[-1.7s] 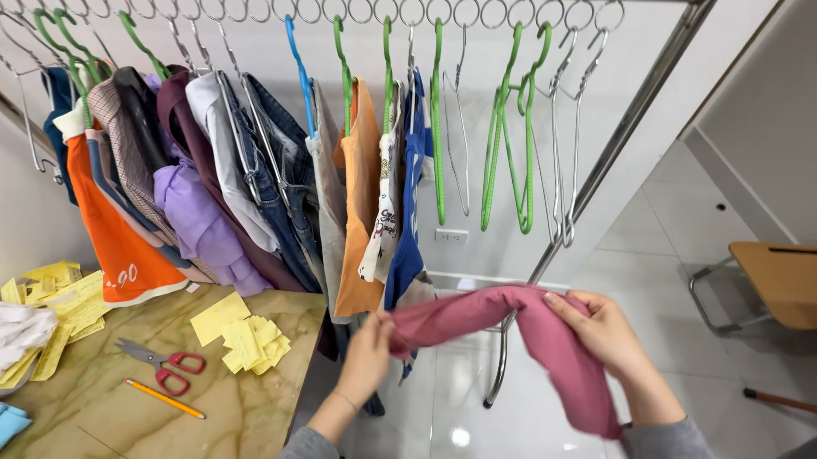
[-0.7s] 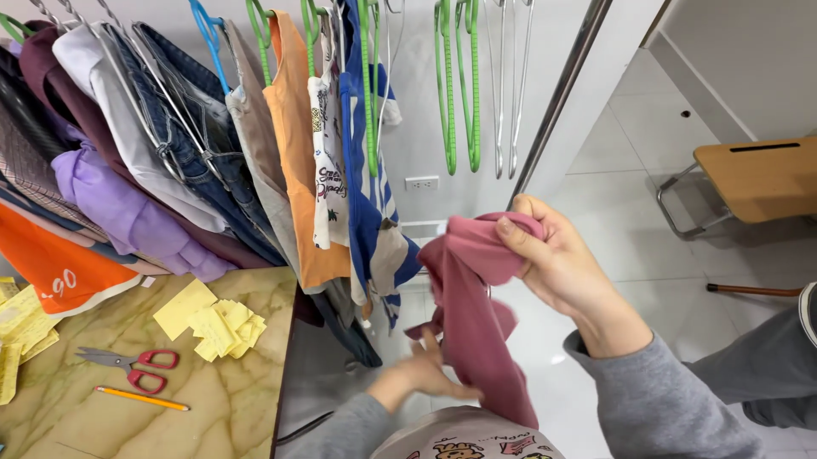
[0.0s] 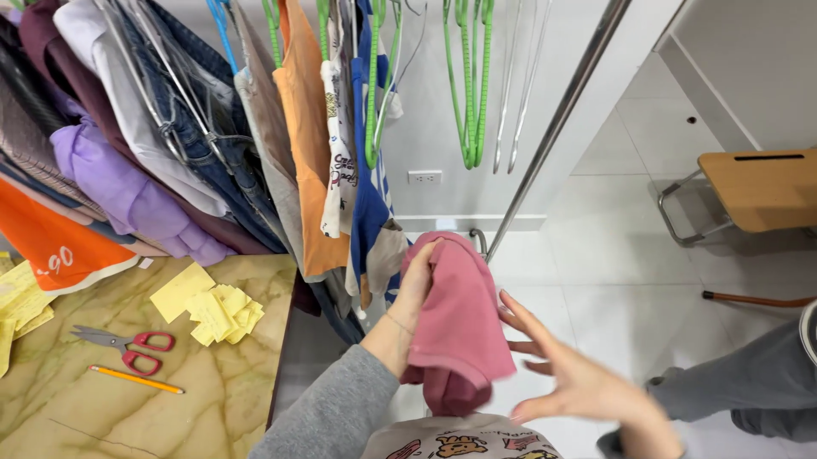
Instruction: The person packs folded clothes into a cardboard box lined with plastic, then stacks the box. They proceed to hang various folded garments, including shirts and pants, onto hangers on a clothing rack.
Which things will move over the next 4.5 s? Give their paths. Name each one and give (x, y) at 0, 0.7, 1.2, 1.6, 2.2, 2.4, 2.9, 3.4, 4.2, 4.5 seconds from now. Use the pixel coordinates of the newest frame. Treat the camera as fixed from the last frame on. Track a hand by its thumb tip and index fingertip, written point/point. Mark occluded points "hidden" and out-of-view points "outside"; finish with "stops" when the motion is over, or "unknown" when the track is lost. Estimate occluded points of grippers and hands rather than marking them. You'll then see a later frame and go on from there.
pink shirt: (457, 319) (487, 344) (525, 317) (497, 322) (383, 264) (395, 260) (434, 301) (437, 240) (444, 308) (423, 306)
green plastic hanger: (374, 77) (374, 77) (374, 77) (374, 77) (386, 3) (403, 18) (597, 311) (558, 289) (549, 246) (514, 255)
left hand: (443, 241)/(439, 255) (500, 334)/(473, 272) (465, 325)/(478, 310) (390, 288)/(378, 267) (378, 251)/(374, 266) (382, 247)/(391, 242) (389, 254)/(400, 225) (507, 278)/(515, 235) (428, 241)/(395, 229) (400, 274)/(398, 244)
right hand: (511, 418)/(505, 296) (498, 266)/(498, 261) (571, 243)/(572, 238) (552, 294)/(550, 296) (405, 89)/(399, 76) (419, 110)/(413, 101) (617, 363)/(589, 344) (557, 356)/(538, 332) (539, 328)/(534, 321) (580, 308)/(573, 305)

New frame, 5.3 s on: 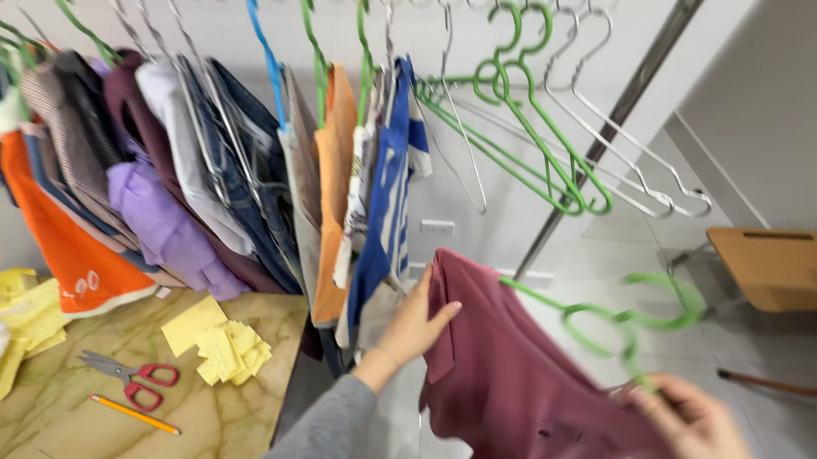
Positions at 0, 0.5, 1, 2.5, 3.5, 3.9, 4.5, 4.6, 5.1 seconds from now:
pink shirt: (517, 376) (436, 267) (423, 203) hidden hidden (428, 242) stops
green plastic hanger: (600, 338) (436, 153) (420, 80) hidden hidden hidden (422, 111) stops
white printed T-shirt: hidden hidden hidden outside outside (306, 326) (498, 348) (510, 354) (520, 362)
left hand: (457, 304)/(435, 262) (433, 242)/(437, 228) (438, 222)/(434, 210) outside outside (282, 378)/(285, 348) (468, 364)/(452, 375) (466, 359)/(448, 372) (404, 336)/(414, 334)
right hand: (629, 390)/(619, 388) (441, 220)/(433, 229) (419, 117)/(422, 127) (98, 366)/(98, 363) (119, 423)/(113, 401) (316, 346)/(327, 306) (537, 354)/(534, 347) (558, 356)/(556, 351) (644, 356)/(643, 357)

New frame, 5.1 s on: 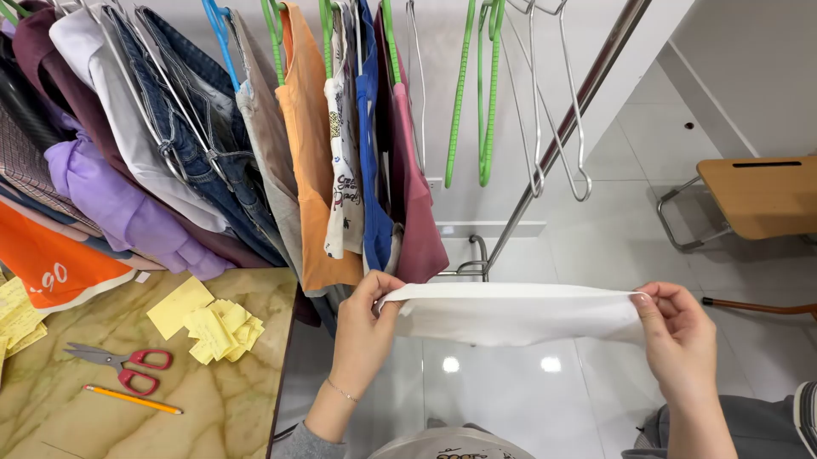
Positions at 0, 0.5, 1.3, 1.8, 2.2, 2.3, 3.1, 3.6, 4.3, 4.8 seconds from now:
white printed T-shirt: (513, 314) (502, 330) (489, 332) (484, 339) (466, 325) (482, 346) (489, 315) (438, 308) (467, 266) (436, 264)
silver wire hanger: (417, 89) (417, 89) (417, 89) (417, 89) (417, 89) (417, 89) (417, 89) (441, 48) (471, 29) (475, 67)
left hand: (392, 299)/(402, 296) (412, 278)/(415, 280) (505, 320)/(493, 267) (494, 349)/(483, 334) (487, 320)/(490, 336) (495, 298)/(481, 306) (422, 238)/(440, 254) (425, 250)/(440, 254) (423, 229)/(454, 198) (404, 223)/(427, 190)
right hand: (638, 295)/(636, 296) (618, 281)/(622, 282) (497, 325)/(484, 317) (513, 286)/(484, 282) (501, 327)/(488, 325) (518, 315)/(513, 332) (470, 169)/(482, 136) (462, 124)/(446, 117) (521, 118)/(512, 120) (502, 161)/(490, 177)

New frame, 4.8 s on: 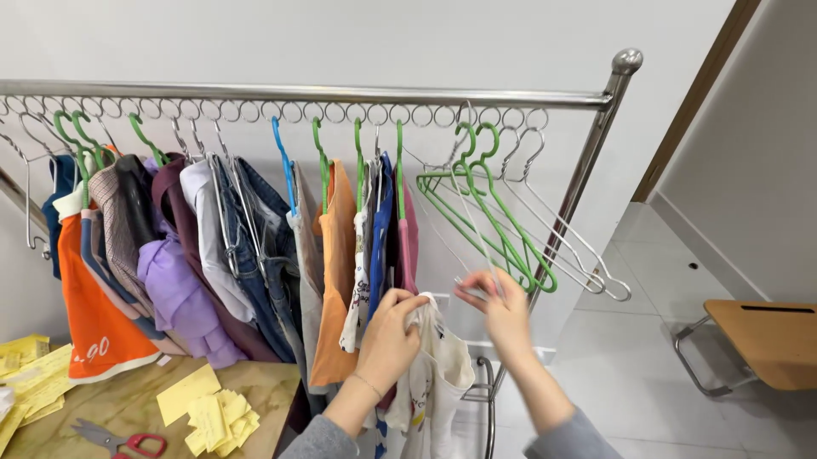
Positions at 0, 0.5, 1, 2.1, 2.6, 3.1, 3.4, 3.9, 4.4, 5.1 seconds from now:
white printed T-shirt: (431, 370) (418, 390) (419, 383) (455, 414) (441, 450) outside (531, 456) (451, 353) (437, 292) hidden
silver wire hanger: (457, 217) (593, 415) (560, 416) (554, 362) (493, 390) (549, 403) (571, 423) (418, 217) (416, 182) hidden
left hand: (405, 328)/(427, 300) (395, 334)/(417, 312) (394, 335)/(419, 312) (448, 354)/(420, 362) (368, 374)/(338, 380) (451, 375)/(427, 375) (457, 388)/(443, 356) (444, 304)/(451, 290) (433, 298)/(439, 297) outside
right hand: (489, 282)/(479, 294) outside outside outside/(621, 430) (578, 454)/(587, 452) (629, 449)/(625, 451) outside (454, 271)/(443, 277) (431, 212)/(430, 213) (219, 405)/(211, 406)

